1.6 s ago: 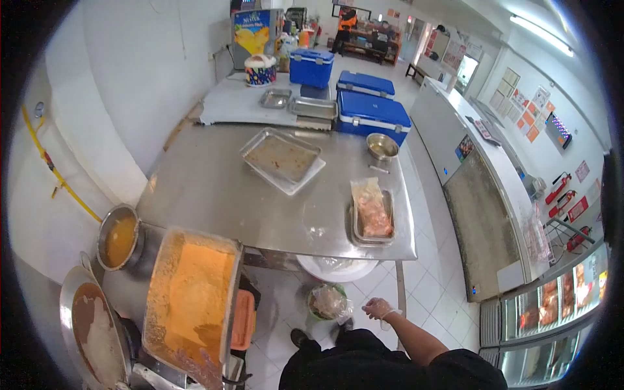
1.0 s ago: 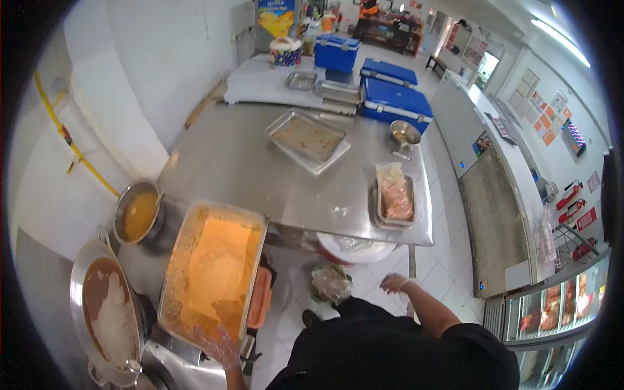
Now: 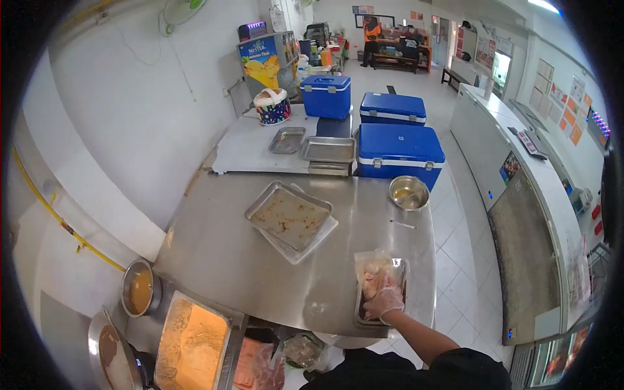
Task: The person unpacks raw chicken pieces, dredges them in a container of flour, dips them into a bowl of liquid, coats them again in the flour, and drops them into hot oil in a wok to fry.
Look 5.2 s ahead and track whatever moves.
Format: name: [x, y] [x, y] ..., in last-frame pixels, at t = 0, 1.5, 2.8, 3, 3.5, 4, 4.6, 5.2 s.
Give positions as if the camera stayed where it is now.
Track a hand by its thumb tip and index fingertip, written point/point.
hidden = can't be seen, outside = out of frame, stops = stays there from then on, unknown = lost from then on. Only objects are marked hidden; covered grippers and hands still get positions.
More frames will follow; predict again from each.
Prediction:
metal tray with bag of large chicken pieces: [381, 289] [287, 309] [290, 289] stops
large raw chicken piece: hidden hidden [281, 289] [267, 283] [156, 366] [185, 348] [192, 347] [192, 347]
left hand: [281, 361]/[274, 349] [265, 373]/[261, 369] outside outside [188, 388]/[189, 385] [181, 382]/[184, 382] [186, 372]/[187, 370] [189, 380]/[190, 380]
right hand: [368, 306]/[389, 273] [279, 331]/[276, 323] [272, 287]/[274, 285] [261, 284]/[259, 280] [116, 346]/[110, 343] [160, 351]/[160, 348] [277, 301]/[280, 300] [160, 329]/[160, 324]

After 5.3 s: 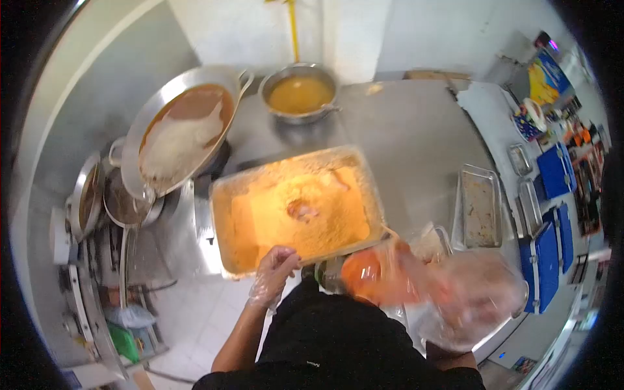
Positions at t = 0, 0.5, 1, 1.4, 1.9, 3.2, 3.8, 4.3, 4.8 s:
metal tray with bag of small chicken pieces: [447, 330] [447, 330] [455, 329] [443, 325] [448, 327] [443, 316] [451, 315] [447, 314] [459, 325]
raw chicken drumstick: [380, 274] [302, 208] [305, 212] stops
left hand: [295, 257]/[294, 255] [288, 256]/[289, 253] [383, 298]/[387, 292] [419, 335]/[413, 333] [443, 324]/[450, 308] [443, 324]/[447, 320] [441, 336]/[445, 331] [443, 335]/[442, 334] [456, 321]/[457, 319]
right hand: [432, 276]/[439, 266] [314, 213]/[314, 212] [451, 325]/[455, 318] [461, 318]/[463, 312] [440, 344]/[447, 337] [442, 335]/[443, 328] [451, 339]/[454, 328] [455, 334]/[457, 325] [458, 342]/[460, 330]

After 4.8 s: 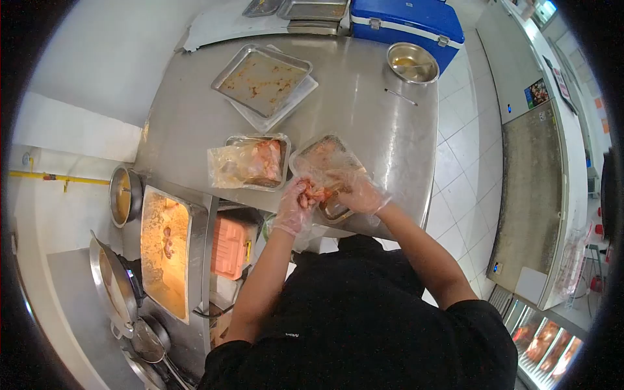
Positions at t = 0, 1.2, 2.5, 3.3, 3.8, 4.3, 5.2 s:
metal tray with bag of small chicken pieces: [330, 175] [327, 172] [327, 172] [321, 173] [323, 172] [294, 180] [320, 169]
small raw chicken piece: [310, 193] [154, 254] [164, 245] [164, 245] [164, 245] [164, 245] hidden
small raw chicken piece: hidden hidden hidden hidden hidden [254, 224] [161, 242]
left hand: [303, 183]/[309, 178] [151, 247]/[150, 244] [306, 202]/[298, 194] [305, 192]/[304, 187] [289, 208]/[294, 208] [246, 212]/[258, 206] [301, 206]/[295, 199]
right hand: [336, 194]/[330, 180] [327, 210]/[320, 196] [319, 194]/[316, 184] [326, 183]/[319, 173] [313, 201]/[312, 189] [283, 220]/[281, 212] [313, 199]/[311, 183]

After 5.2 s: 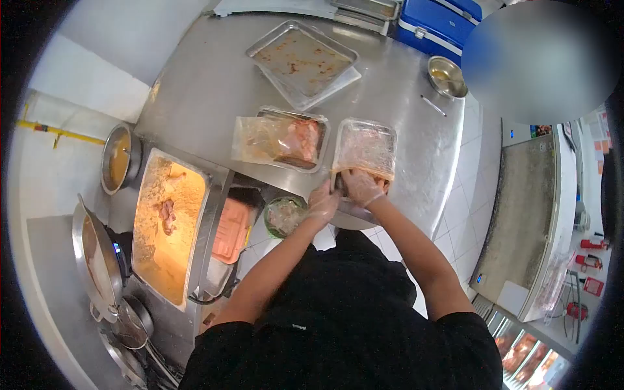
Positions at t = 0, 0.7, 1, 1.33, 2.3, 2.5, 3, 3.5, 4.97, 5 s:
small raw chicken piece: hidden hidden [362, 179] [341, 176] [166, 213] [166, 213] [166, 213] hidden hidden hidden
small raw chicken piece: hidden hidden hidden hidden hidden [361, 187] [342, 194] [279, 200] [171, 208] [171, 208]
left hand: [337, 193]/[329, 185] [339, 189]/[337, 183] [330, 181]/[326, 179] [329, 160]/[349, 160] [307, 189]/[306, 185] [353, 182]/[359, 187] [341, 190]/[341, 186] [269, 195]/[272, 192] [342, 188]/[337, 184] [339, 186]/[334, 182]
right hand: [348, 188]/[347, 171] [349, 183]/[347, 178] [358, 178]/[356, 178] [342, 158]/[338, 149] [372, 185]/[371, 177] [369, 183]/[366, 176] [356, 187]/[359, 185] [361, 195]/[360, 188] [364, 182]/[359, 170] [366, 182]/[362, 169]

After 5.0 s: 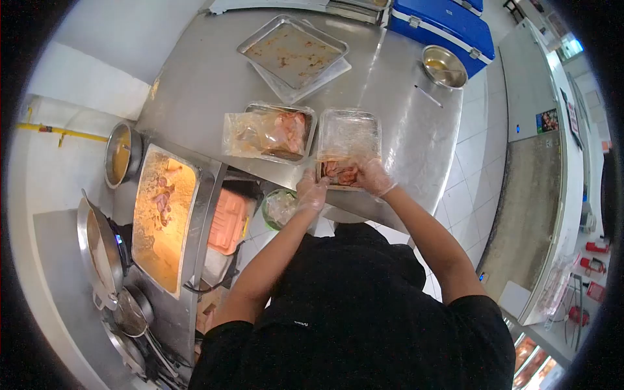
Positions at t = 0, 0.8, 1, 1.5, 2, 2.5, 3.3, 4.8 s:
rectangular container of orange flour: [165, 216] [165, 216] [165, 216] [165, 216] [165, 216] [165, 216] [173, 218] [166, 229]
metal bowl of yellow liquid: [122, 154] [122, 154] [122, 154] [122, 154] [122, 154] [122, 154] [122, 154] [127, 170]
small raw chicken piece: hidden [337, 178] [319, 187] [147, 193] [166, 186] [166, 186] hidden hidden
small raw chicken piece: hidden hidden hidden hidden [354, 168] [348, 170] [160, 222] [160, 222]
left hand: [323, 178]/[319, 174] [328, 161]/[345, 163] [310, 167]/[325, 172] [146, 180]/[139, 179] [255, 190]/[247, 182] [232, 244]/[225, 240] [169, 277]/[171, 280] [159, 282]/[158, 282]
right hand: [351, 174]/[347, 161] [339, 177]/[334, 162] [339, 173]/[333, 158] [331, 171]/[338, 165] [349, 169]/[337, 155] [345, 178]/[342, 169] [189, 238]/[189, 224] [117, 205]/[128, 192]

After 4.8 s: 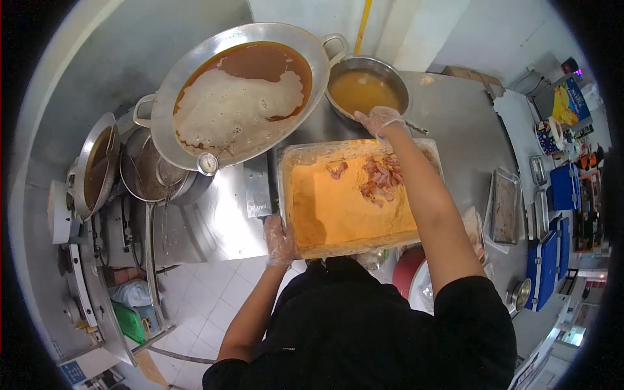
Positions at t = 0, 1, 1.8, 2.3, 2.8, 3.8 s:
metal bowl of yellow liquid: [367, 92] [368, 104] stops
left hand: [288, 224]/[284, 221] [294, 223]/[286, 224] [294, 222]/[286, 215] [376, 187]/[352, 185] [340, 184]/[324, 183] [352, 175]/[344, 176]
right hand: [358, 113]/[376, 123] [353, 133]/[375, 149] [359, 137]/[374, 149] [396, 165]/[410, 165] [393, 161]/[392, 159] [385, 171]/[397, 166]

